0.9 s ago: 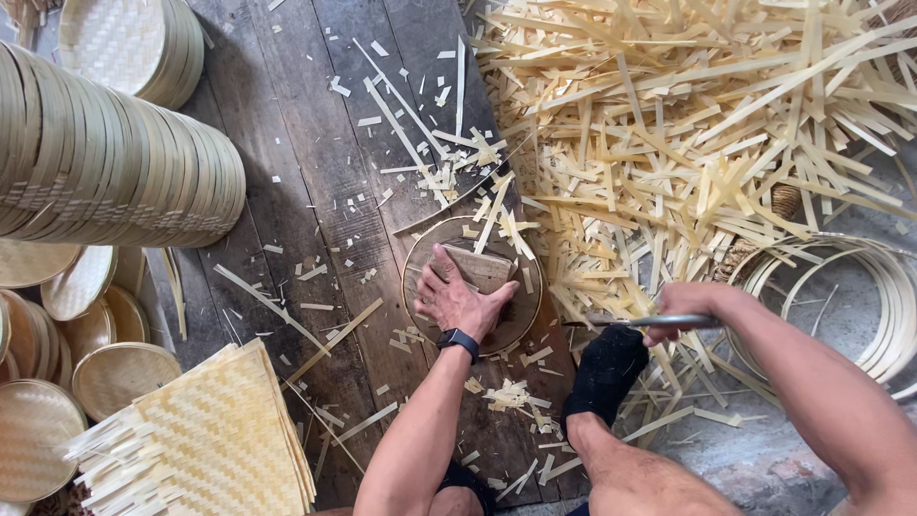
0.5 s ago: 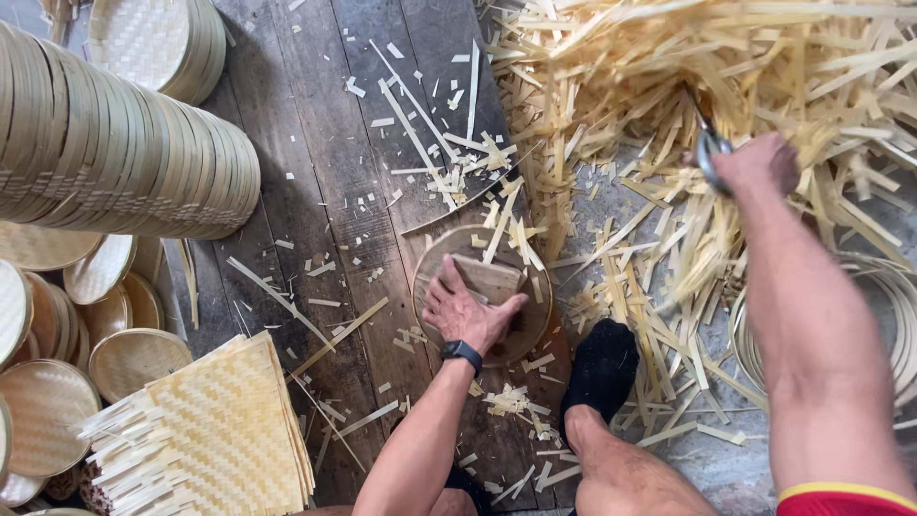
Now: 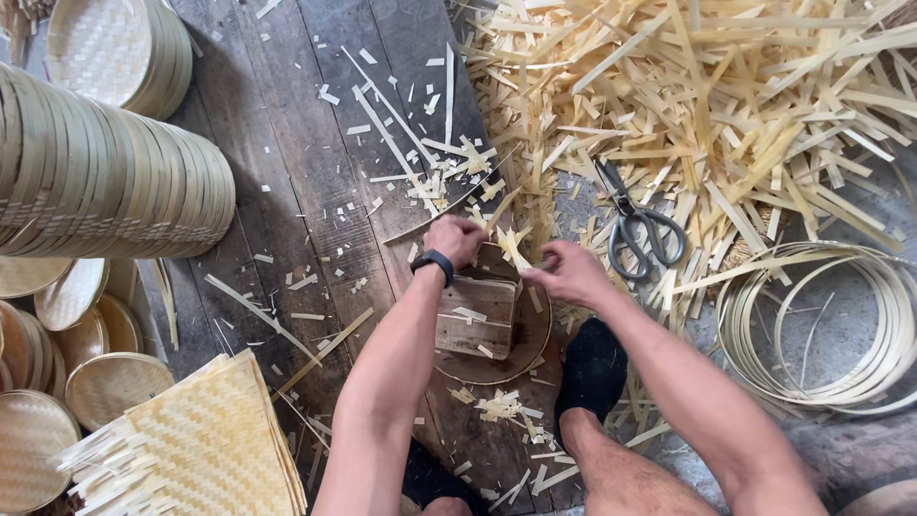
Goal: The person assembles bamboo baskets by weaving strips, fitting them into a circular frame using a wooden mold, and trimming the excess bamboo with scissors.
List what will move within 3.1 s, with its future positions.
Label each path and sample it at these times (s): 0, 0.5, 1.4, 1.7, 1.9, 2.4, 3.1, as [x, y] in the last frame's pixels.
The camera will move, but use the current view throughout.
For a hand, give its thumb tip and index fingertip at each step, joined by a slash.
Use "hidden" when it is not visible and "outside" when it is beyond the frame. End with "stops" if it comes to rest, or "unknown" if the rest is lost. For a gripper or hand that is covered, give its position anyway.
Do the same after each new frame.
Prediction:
round wooden mold with block handle: [477, 314] [477, 314] [477, 314] [477, 314] [473, 292] [474, 286] [440, 302]
thin bamboo hoop: [480, 311] [489, 311] [484, 303] [485, 307] [482, 291] [481, 283] [445, 297]
left hand: [488, 225]/[481, 226] [481, 231]/[470, 231] [426, 263]/[424, 262] [425, 261]/[422, 264] [415, 293]/[427, 292] [459, 315]/[462, 314] [434, 328]/[425, 301]
right hand: [524, 274]/[543, 251] [535, 271]/[542, 271] [548, 279]/[548, 281] [548, 277]/[550, 281] [555, 282]/[550, 284] [552, 284]/[549, 282] [512, 297]/[549, 216]

